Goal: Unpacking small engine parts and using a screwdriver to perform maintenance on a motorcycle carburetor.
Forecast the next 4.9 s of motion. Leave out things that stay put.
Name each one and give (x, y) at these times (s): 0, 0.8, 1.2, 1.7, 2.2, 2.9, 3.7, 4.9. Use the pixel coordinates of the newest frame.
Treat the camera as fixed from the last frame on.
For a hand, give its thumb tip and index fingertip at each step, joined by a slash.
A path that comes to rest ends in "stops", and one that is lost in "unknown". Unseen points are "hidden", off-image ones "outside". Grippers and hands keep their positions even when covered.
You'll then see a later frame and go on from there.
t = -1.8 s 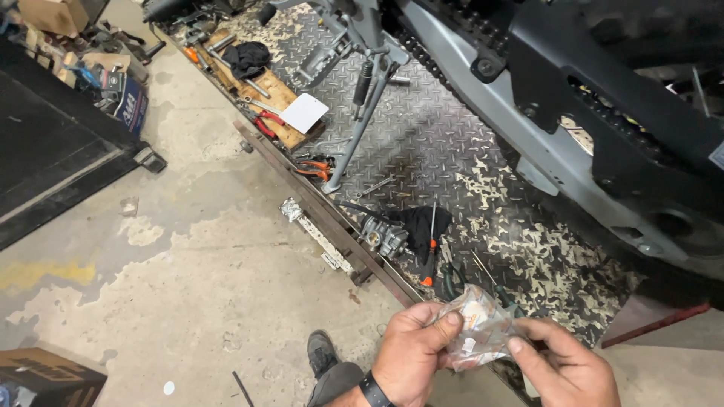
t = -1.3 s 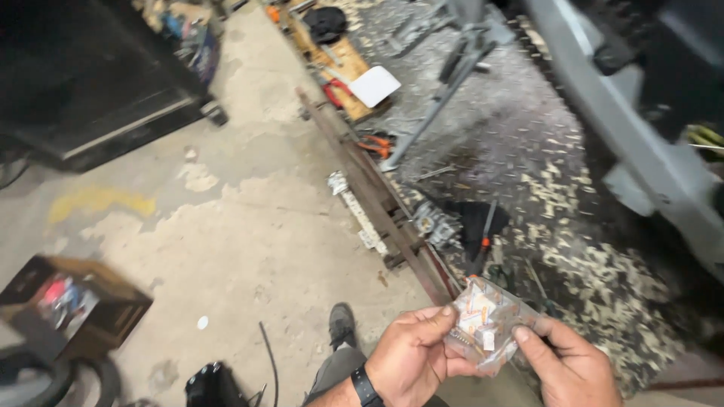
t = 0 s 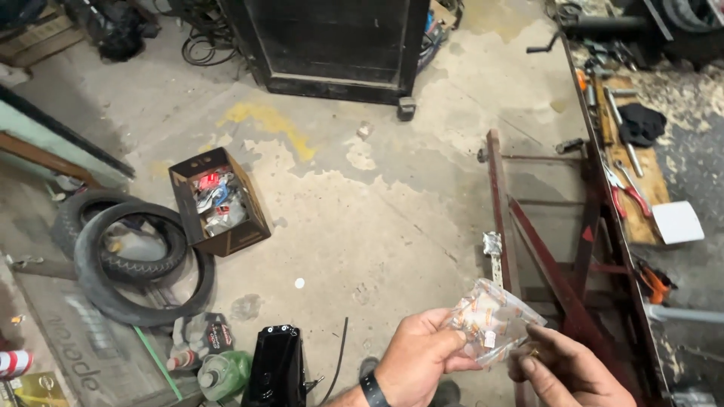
clear plastic parts bag with orange print: (491, 324) (424, 220) (425, 165) (375, 135) (286, 47) (300, 48) (322, 66) (322, 78)
small brass needle screw: (532, 352) (455, 232) (456, 189) hidden hidden hidden hidden hidden
left hand: (467, 335)/(481, 319) (388, 221)/(410, 215) (401, 162)/(409, 158) (366, 135)/(360, 135) (272, 47)/(268, 50) (270, 40)/(275, 35) (309, 48)/(299, 55) (288, 23)/(303, 26)
right hand: (523, 363)/(530, 328) (454, 244)/(447, 219) (458, 202)/(448, 179) (428, 133)/(424, 122) (343, 76)/(342, 73) (328, 50)/(323, 51) (350, 58)/(344, 61) (381, 121)/(348, 103)

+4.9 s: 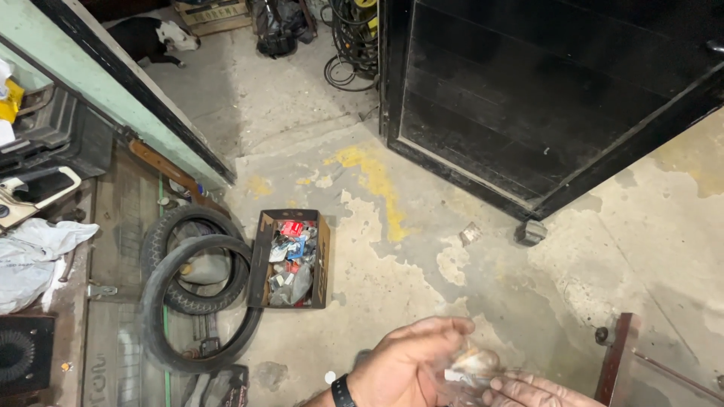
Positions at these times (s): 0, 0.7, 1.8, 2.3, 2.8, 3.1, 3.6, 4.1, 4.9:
clear plastic parts bag with orange print: (469, 371) (484, 340) (469, 336) (470, 337) (469, 333) (455, 333) (410, 322) (388, 306) (371, 289)
small brass needle screw: hidden (498, 375) (510, 376) (502, 372) (496, 371) (475, 361) (447, 347) (424, 336) hidden
left hand: (461, 335)/(481, 346) (459, 323)/(463, 299) (480, 368)/(454, 296) (488, 380)/(455, 291) (482, 370)/(460, 290) (468, 366)/(447, 292) (415, 341)/(396, 286) (399, 331)/(373, 275) (381, 309)/(354, 267)
right hand: outside/(488, 396) (518, 396)/(513, 372) (519, 383)/(513, 370) (511, 388)/(509, 368) (500, 378)/(500, 367) (483, 377)/(483, 376) (434, 356)/(432, 347) (426, 353)/(423, 342) (390, 305)/(395, 321)

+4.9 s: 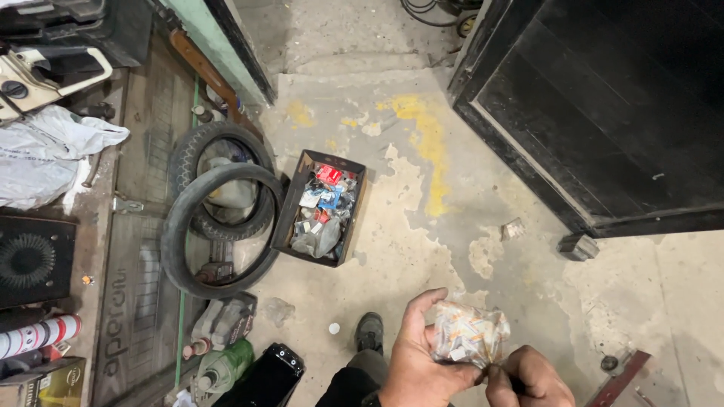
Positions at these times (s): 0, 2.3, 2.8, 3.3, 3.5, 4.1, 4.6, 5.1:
right hand: (496, 368)/(500, 391) outside outside outside outside outside outside outside

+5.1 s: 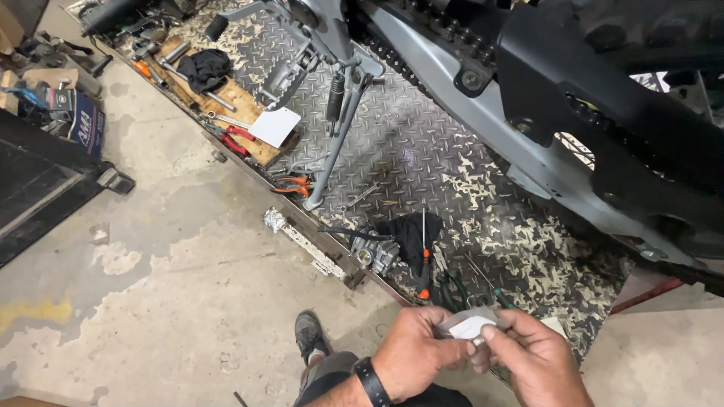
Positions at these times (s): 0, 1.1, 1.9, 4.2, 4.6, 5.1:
small clear bag with white label: (468, 326) (469, 325) (485, 360) (451, 305) hidden hidden
metal carburetor with black hose: (374, 251) (374, 251) (374, 251) (382, 261) (359, 303) (335, 306)
small brass needle screw: hidden hidden hidden (485, 361) (421, 297) (376, 313)
left hand: (477, 348)/(467, 340) (477, 347)/(464, 344) (484, 382)/(468, 375) (387, 304)/(401, 245) (361, 354)/(349, 273) (337, 345)/(329, 298)
right hand: (485, 333)/(479, 322) (481, 339)/(494, 355) (493, 382)/(491, 374) (501, 359)/(495, 351) (433, 307)/(428, 291) (386, 324)/(380, 308)

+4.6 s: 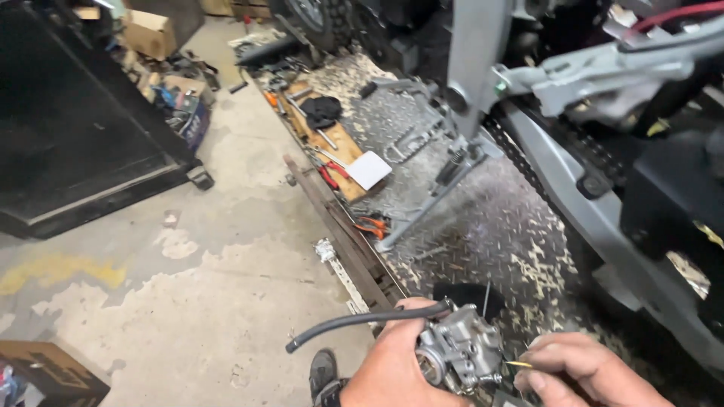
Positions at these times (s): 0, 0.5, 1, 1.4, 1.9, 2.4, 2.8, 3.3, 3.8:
metal carburetor with black hose: (462, 350) (442, 348) (452, 349) (453, 344) (446, 343) (449, 341) (458, 342) (459, 347) (469, 360)
small brass needle screw: (518, 364) (476, 365) (471, 369) (471, 363) (471, 356) (485, 345) (491, 348) (489, 355) hidden
left hand: (474, 396)/(462, 320) (462, 379)/(449, 336) (476, 378)/(460, 333) (445, 331)/(447, 288) (455, 374)/(448, 310) (451, 385)/(442, 312) (456, 379)/(453, 322) (455, 389)/(452, 318) (457, 403)/(457, 325)
right hand: (529, 377)/(526, 360) (483, 378)/(482, 361) (477, 380)/(476, 362) (469, 396)/(463, 376) (479, 369)/(475, 352) (495, 361)/(487, 337) (496, 357)/(494, 336) (489, 355)/(490, 348) (497, 376)/(498, 363)

